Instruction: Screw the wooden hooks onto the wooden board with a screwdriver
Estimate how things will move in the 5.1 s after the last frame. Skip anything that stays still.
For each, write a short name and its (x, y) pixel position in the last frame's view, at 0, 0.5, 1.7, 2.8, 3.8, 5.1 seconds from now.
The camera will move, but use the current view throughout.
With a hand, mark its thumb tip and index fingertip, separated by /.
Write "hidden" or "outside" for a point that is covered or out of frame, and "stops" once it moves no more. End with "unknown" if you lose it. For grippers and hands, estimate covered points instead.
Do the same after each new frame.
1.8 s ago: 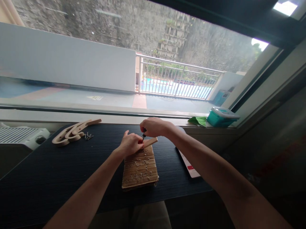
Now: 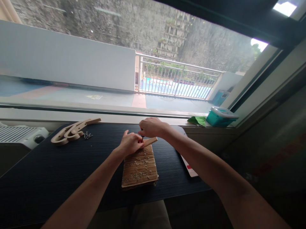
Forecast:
right hand: (141, 133)/(143, 132) (140, 133)/(143, 132) (147, 133)/(144, 132) (146, 135)/(144, 134) (147, 136)/(144, 133) (143, 132)/(145, 132)

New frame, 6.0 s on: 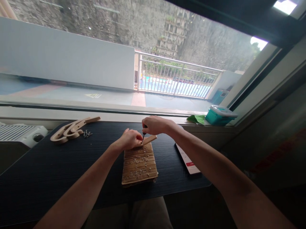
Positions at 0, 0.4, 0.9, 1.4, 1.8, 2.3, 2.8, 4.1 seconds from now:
left hand: (141, 141)/(142, 143) (142, 142)/(142, 145) (146, 142)/(142, 146) (148, 140)/(142, 146) (148, 141)/(142, 146) (148, 140)/(141, 146) (147, 141)/(142, 146) (144, 140)/(142, 145)

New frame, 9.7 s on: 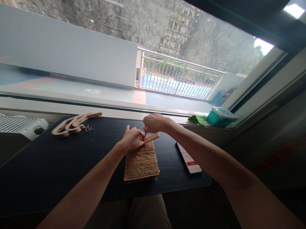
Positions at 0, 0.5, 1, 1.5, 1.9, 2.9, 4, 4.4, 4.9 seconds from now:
curved wooden hook: (146, 140) (147, 140) (147, 140) (147, 139) (147, 140) (147, 140) (140, 140) stops
left hand: (145, 141)/(143, 143) (145, 141)/(142, 144) (146, 141)/(142, 143) (145, 141)/(143, 142) (145, 141)/(143, 143) (145, 141)/(144, 142) (135, 144)/(130, 135) stops
right hand: (147, 130)/(147, 129) (147, 130)/(147, 129) (149, 129)/(146, 129) (147, 129)/(149, 131) (146, 129)/(148, 132) (147, 128)/(151, 132) (146, 127)/(143, 127) (143, 128)/(140, 129) (141, 128)/(141, 128)

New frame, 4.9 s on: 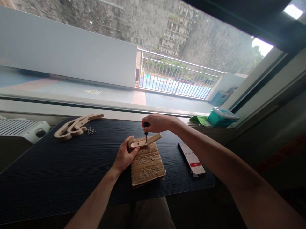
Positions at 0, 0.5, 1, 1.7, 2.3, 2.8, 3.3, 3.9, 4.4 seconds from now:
small black-handled screwdriver: (146, 132) (153, 134) (158, 136) stops
curved wooden hook: (143, 143) (149, 144) (153, 146) (158, 147) stops
rectangular wooden board: (146, 161) (147, 163) (149, 165) (152, 166) stops
left hand: (138, 147)/(134, 137) (142, 148)/(140, 136) (146, 148)/(142, 134) (155, 147)/(157, 145) (156, 145)/(157, 146) stops
right hand: (146, 130)/(145, 130) (157, 134)/(151, 133) (162, 137)/(157, 137) (162, 138)/(158, 137) (162, 137)/(159, 136) (162, 133)/(159, 133) (163, 132)/(157, 133) (162, 133)/(159, 134) (166, 134)/(159, 134)

